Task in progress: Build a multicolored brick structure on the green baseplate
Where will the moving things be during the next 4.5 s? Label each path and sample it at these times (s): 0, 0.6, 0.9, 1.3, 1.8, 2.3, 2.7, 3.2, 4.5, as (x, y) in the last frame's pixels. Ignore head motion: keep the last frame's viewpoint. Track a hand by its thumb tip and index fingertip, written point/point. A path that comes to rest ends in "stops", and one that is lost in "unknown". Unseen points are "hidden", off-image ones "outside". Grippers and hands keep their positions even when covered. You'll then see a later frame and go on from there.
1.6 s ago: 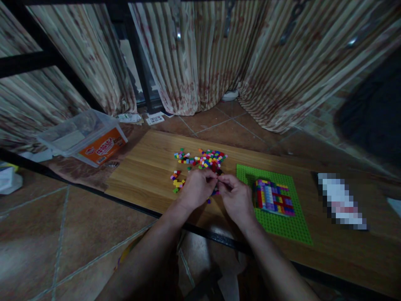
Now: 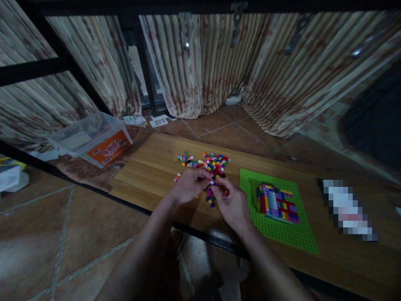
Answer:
left hand: (211, 183)/(213, 184) (212, 181)/(215, 183) (212, 183)/(218, 185) (211, 183)/(218, 185) (214, 182)/(218, 184) (203, 181)/(209, 179) (207, 181)/(213, 179) (221, 189)/(225, 188) (201, 168)/(207, 168)
right hand: (214, 187)/(213, 180) (220, 186)/(216, 185) (218, 185)/(213, 183) (219, 184)/(215, 182) (220, 184)/(216, 184) (226, 197)/(224, 195) (228, 198)/(226, 197) (229, 193)/(224, 192) (221, 159)/(223, 158)

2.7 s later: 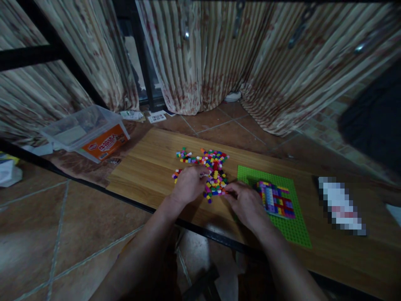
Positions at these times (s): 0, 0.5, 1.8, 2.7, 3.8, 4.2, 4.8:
left hand: (205, 177)/(211, 176) (219, 185)/(223, 184) (199, 164)/(205, 165) (206, 163)/(208, 162) (213, 169)/(214, 172) (214, 171)/(218, 169) (213, 167)/(216, 167)
right hand: (226, 194)/(223, 193) (226, 189)/(222, 188) (219, 155)/(221, 155) (216, 162)/(215, 164) (219, 172)/(217, 166) (220, 172)/(218, 166) (219, 167)/(214, 166)

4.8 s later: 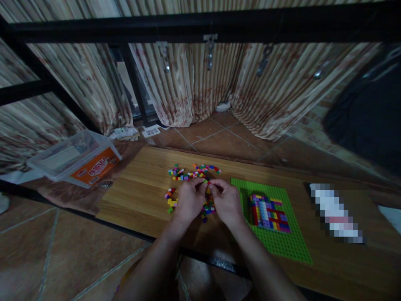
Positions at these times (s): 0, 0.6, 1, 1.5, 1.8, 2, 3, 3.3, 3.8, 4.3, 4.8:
left hand: (205, 184)/(209, 184) (205, 188)/(208, 192) (195, 185)/(201, 189) (191, 183)/(195, 182) (193, 183)/(196, 181) (192, 182)/(196, 182) (212, 188)/(217, 191) (216, 191)/(219, 189) (215, 191)/(219, 189) (212, 189)/(218, 188) (211, 188)/(216, 185)
right hand: (211, 185)/(207, 184) (211, 187)/(206, 185) (215, 185)/(211, 181) (216, 180)/(213, 179) (211, 180)/(208, 182) (212, 181)/(208, 183) (215, 192)/(210, 189) (220, 193)/(214, 190) (221, 191)/(214, 188) (217, 189)/(210, 185) (217, 189)/(212, 184)

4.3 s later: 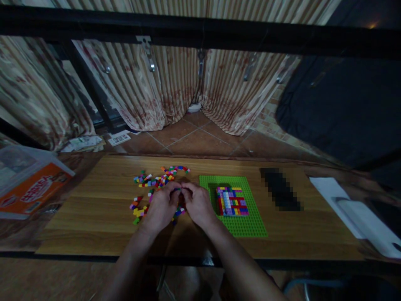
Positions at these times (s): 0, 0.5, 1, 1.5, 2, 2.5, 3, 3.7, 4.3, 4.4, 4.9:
small purple brick: (181, 188) (181, 188) (180, 187) (184, 183) (205, 202) (228, 197) (220, 193) stops
left hand: (178, 191)/(184, 189) (177, 190)/(183, 187) (175, 189)/(178, 184) (182, 183)/(184, 184) (206, 195)/(206, 204) (211, 201)/(215, 195) (218, 203)/(223, 195) (219, 204)/(223, 196) (218, 204)/(224, 198) (212, 201)/(217, 195) (185, 190)/(184, 190)
right hand: (183, 190)/(177, 187) (183, 190)/(178, 186) (182, 190)/(177, 190) (190, 184)/(183, 183) (210, 200)/(203, 200) (230, 199)/(227, 198) (223, 193)/(221, 192) (225, 191)/(224, 192) (224, 191)/(223, 192) (224, 191)/(224, 192) (238, 182)/(238, 183)

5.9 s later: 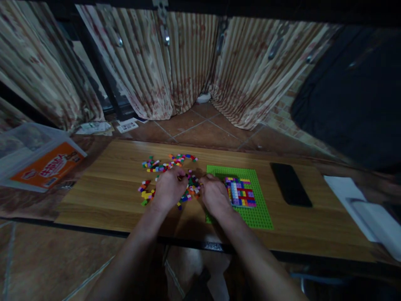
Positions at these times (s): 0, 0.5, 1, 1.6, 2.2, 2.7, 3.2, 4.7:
left hand: (184, 178)/(186, 177) (200, 184)/(208, 182) (213, 193)/(220, 181) (220, 198)/(228, 185) (221, 198)/(227, 188) (221, 198)/(227, 187) (222, 199)/(226, 188) (219, 186)/(221, 181)
right hand: (203, 187)/(197, 186) (220, 182)/(212, 179) (228, 182)/(224, 182) (230, 184)/(226, 181) (231, 182)/(227, 182) (231, 181)/(227, 181) (231, 180)/(226, 182) (229, 180)/(222, 178)

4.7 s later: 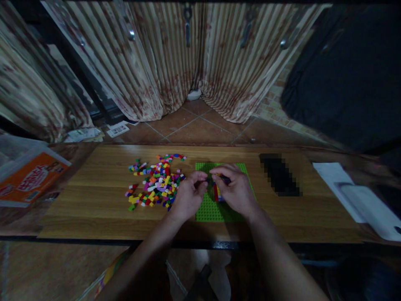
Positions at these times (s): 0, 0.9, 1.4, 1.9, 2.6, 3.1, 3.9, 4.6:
small dark brick: (209, 176) (206, 179) (213, 181) (216, 180) (216, 179) (216, 180) (214, 180) hidden
left hand: (206, 184)/(209, 179) (207, 180)/(209, 183) (208, 184)/(213, 183) (212, 190)/(216, 183) (214, 192)/(217, 188) (213, 194)/(217, 188) (208, 192)/(213, 184) (153, 176)/(159, 169)
right hand: (215, 177)/(208, 176) (210, 179)/(205, 180) (217, 183)/(214, 183) (220, 182)/(217, 180) (222, 179)/(218, 178) (220, 179)/(217, 179) (216, 178)/(217, 179) (175, 203)/(169, 205)

